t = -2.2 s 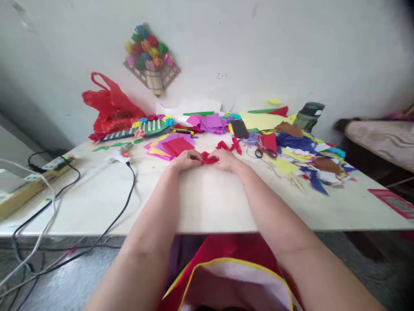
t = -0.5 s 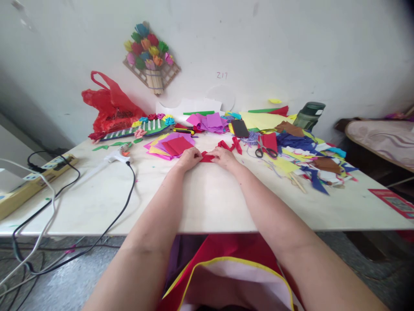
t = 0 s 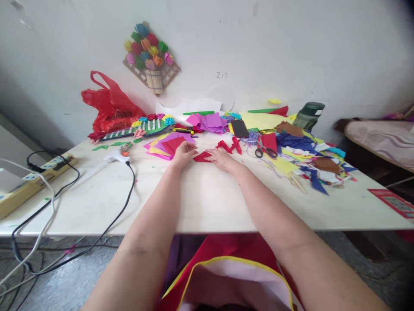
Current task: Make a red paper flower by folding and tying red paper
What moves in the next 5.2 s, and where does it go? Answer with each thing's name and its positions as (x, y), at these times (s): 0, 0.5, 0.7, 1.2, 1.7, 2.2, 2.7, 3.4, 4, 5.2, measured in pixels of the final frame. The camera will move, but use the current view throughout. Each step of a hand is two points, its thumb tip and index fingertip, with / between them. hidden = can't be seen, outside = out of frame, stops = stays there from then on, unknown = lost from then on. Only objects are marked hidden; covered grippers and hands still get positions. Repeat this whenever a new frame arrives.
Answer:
folded red paper: (204, 157) (205, 157) (205, 157) (206, 157) (206, 157) (206, 157) (207, 155) (207, 154) (207, 154) (210, 152)
left hand: (196, 151)/(195, 147) (204, 156)/(201, 148) (205, 156)/(199, 147) (204, 157)/(200, 148) (203, 157)/(201, 145) (203, 158)/(199, 147) (206, 157)/(200, 156) (200, 158)/(200, 154) (200, 160)/(201, 154) (204, 155)/(199, 155)
right hand: (211, 160)/(204, 156) (211, 159)/(204, 159) (211, 160)/(204, 160) (217, 153)/(211, 149) (212, 157)/(212, 154) (211, 157)/(211, 156) (206, 158)/(209, 156) (207, 156)/(212, 156) (208, 156)/(211, 156) (209, 152)/(211, 154)

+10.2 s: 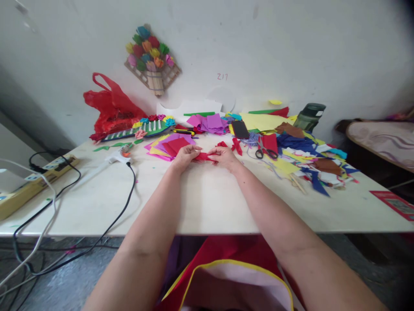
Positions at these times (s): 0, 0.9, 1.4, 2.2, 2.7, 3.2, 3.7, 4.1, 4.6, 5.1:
right hand: (208, 157)/(209, 154) (210, 149)/(212, 156) (213, 147)/(212, 156) (210, 152)/(212, 158) (210, 156)/(212, 158) (208, 156)/(213, 158) (208, 152)/(214, 159) (206, 156)/(213, 162) (206, 156)/(211, 161) (205, 159)/(210, 163)

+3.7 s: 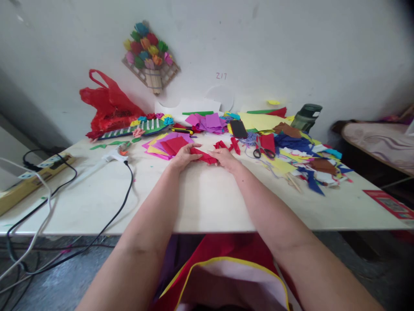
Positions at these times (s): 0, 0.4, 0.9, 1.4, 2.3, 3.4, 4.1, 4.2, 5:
left hand: (203, 156)/(201, 146) (203, 156)/(202, 146) (202, 150)/(199, 153) (205, 156)/(201, 156) (205, 155)/(201, 155) (205, 156)/(202, 154) (204, 153)/(200, 154) (205, 153)/(199, 155) (205, 159)/(203, 156)

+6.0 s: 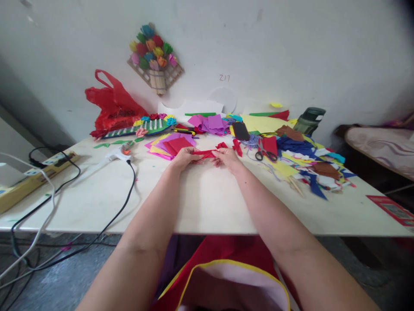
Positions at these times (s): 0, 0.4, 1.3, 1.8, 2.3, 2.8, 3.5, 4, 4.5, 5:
left hand: (205, 157)/(201, 154) (204, 157)/(200, 154) (201, 155)/(199, 151) (201, 157)/(201, 152) (199, 157)/(199, 150) (200, 150)/(197, 154) (195, 156)/(196, 152) (205, 156)/(203, 156) stops

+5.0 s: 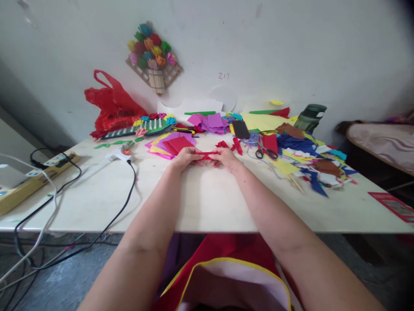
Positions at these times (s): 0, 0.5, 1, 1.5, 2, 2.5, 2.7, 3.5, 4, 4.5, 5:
left hand: (205, 157)/(203, 156) (203, 155)/(203, 153) (202, 155)/(202, 152) (200, 155)/(201, 152) (198, 151)/(202, 152) (200, 156)/(201, 151) (201, 157)/(202, 152) (206, 154)/(201, 159) stops
right hand: (207, 154)/(211, 155) (209, 155)/(209, 153) (211, 155)/(209, 152) (213, 155)/(210, 153) (216, 147)/(212, 153) (209, 152)/(211, 155) (208, 153)/(210, 157) (208, 154)/(211, 152) (207, 154)/(207, 152) (210, 151)/(212, 157) (211, 151)/(213, 155)

